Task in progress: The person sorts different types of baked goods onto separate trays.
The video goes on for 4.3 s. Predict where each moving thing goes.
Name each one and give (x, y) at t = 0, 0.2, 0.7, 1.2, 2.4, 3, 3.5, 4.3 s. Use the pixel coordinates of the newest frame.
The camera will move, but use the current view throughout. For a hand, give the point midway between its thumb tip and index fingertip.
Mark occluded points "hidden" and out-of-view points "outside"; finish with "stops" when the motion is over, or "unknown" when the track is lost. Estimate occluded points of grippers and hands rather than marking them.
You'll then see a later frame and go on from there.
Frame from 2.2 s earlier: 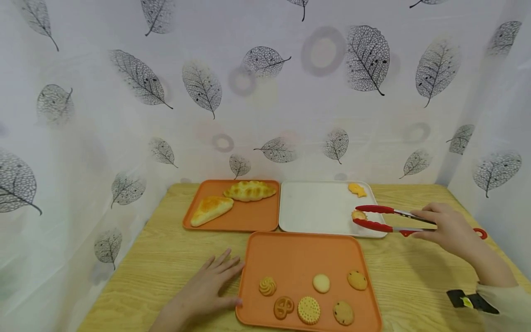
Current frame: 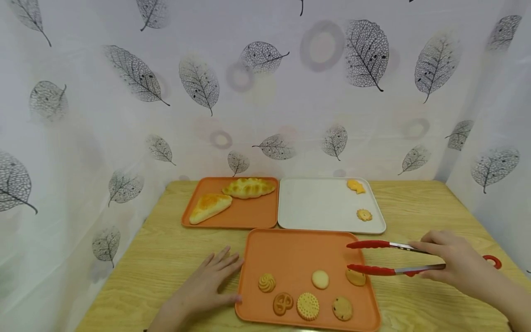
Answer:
red-tipped metal tongs: (407, 259) (406, 267) (408, 275) (405, 275) (384, 220) (372, 200) (365, 190) (360, 188)
small brown speckled cookie: (356, 277) (356, 277) (356, 277) (353, 276) (342, 214) (337, 193) (334, 186) (333, 184)
right hand: (412, 264) (412, 272) (413, 281) (411, 280) (392, 225) (377, 203) (372, 195) (368, 191)

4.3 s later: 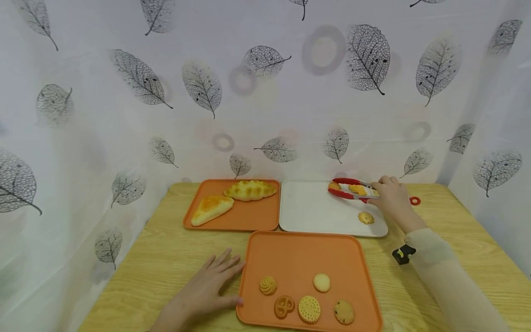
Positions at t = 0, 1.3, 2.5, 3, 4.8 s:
red-tipped metal tongs: (362, 191) (376, 216) (369, 282) (369, 280) (381, 222)
plain pale round cookie: (322, 282) (322, 282) (322, 282) (322, 281) (340, 216)
right hand: (370, 193) (382, 221) (378, 283) (377, 283) (390, 227)

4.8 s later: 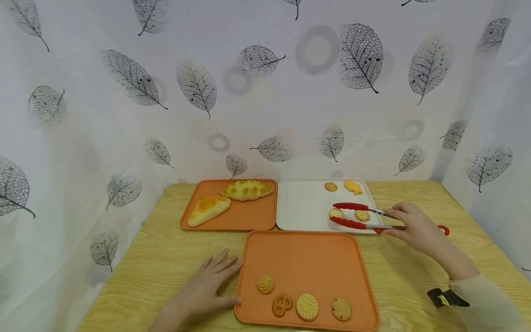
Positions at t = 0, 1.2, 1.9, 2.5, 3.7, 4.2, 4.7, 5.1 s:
red-tipped metal tongs: (377, 219) (376, 218) (348, 233) (322, 252) (302, 270) (302, 269) (310, 261) (325, 241)
swirl butter cookie: (265, 284) (265, 284) (265, 284) (265, 284) (265, 284) (267, 278) (274, 267) (287, 243)
right hand: (385, 224) (383, 223) (356, 237) (329, 251) (308, 271) (310, 270) (317, 262) (331, 245)

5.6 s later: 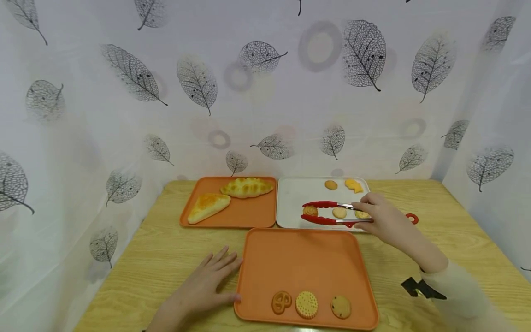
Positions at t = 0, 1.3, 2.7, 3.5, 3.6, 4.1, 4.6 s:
red-tipped metal tongs: (345, 213) (337, 187) (343, 187) (342, 217) (339, 223) (327, 265) (323, 283)
swirl butter cookie: (310, 211) (312, 185) stops
right hand: (353, 218) (343, 190) (348, 190) (347, 222) (346, 228) (335, 265) (331, 284)

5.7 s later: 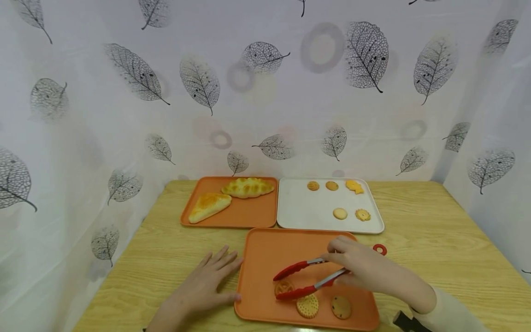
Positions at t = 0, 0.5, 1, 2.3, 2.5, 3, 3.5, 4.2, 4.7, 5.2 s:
red-tipped metal tongs: (321, 272) (324, 265) (329, 255) (354, 214) (353, 213) (351, 212) (355, 218) (357, 256) (358, 281) (350, 288)
pretzel-shaped cookie: (284, 288) (286, 279) (290, 266) (318, 213) stops
right hand: (327, 275) (331, 267) (336, 258) (361, 218) (360, 217) (359, 217) (363, 222) (366, 259) (369, 281) (360, 288)

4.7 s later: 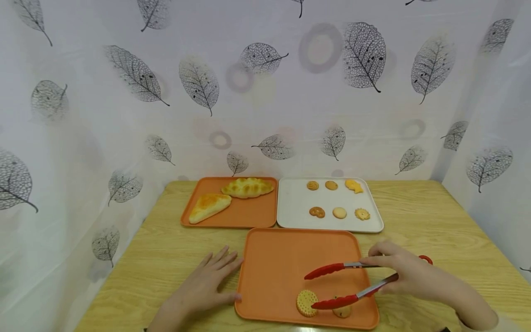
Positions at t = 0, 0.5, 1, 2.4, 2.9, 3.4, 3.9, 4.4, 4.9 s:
red-tipped metal tongs: (357, 279) (349, 287) (351, 272) (341, 210) (332, 197) (325, 190) (323, 186) (322, 185) (327, 188)
round perforated cracker: (307, 302) (307, 302) (307, 282) (302, 209) (298, 197) (296, 190) (294, 186) stops
right hand: (368, 280) (359, 287) (359, 274) (349, 213) (337, 200) (330, 192) (327, 189) (327, 188) (333, 191)

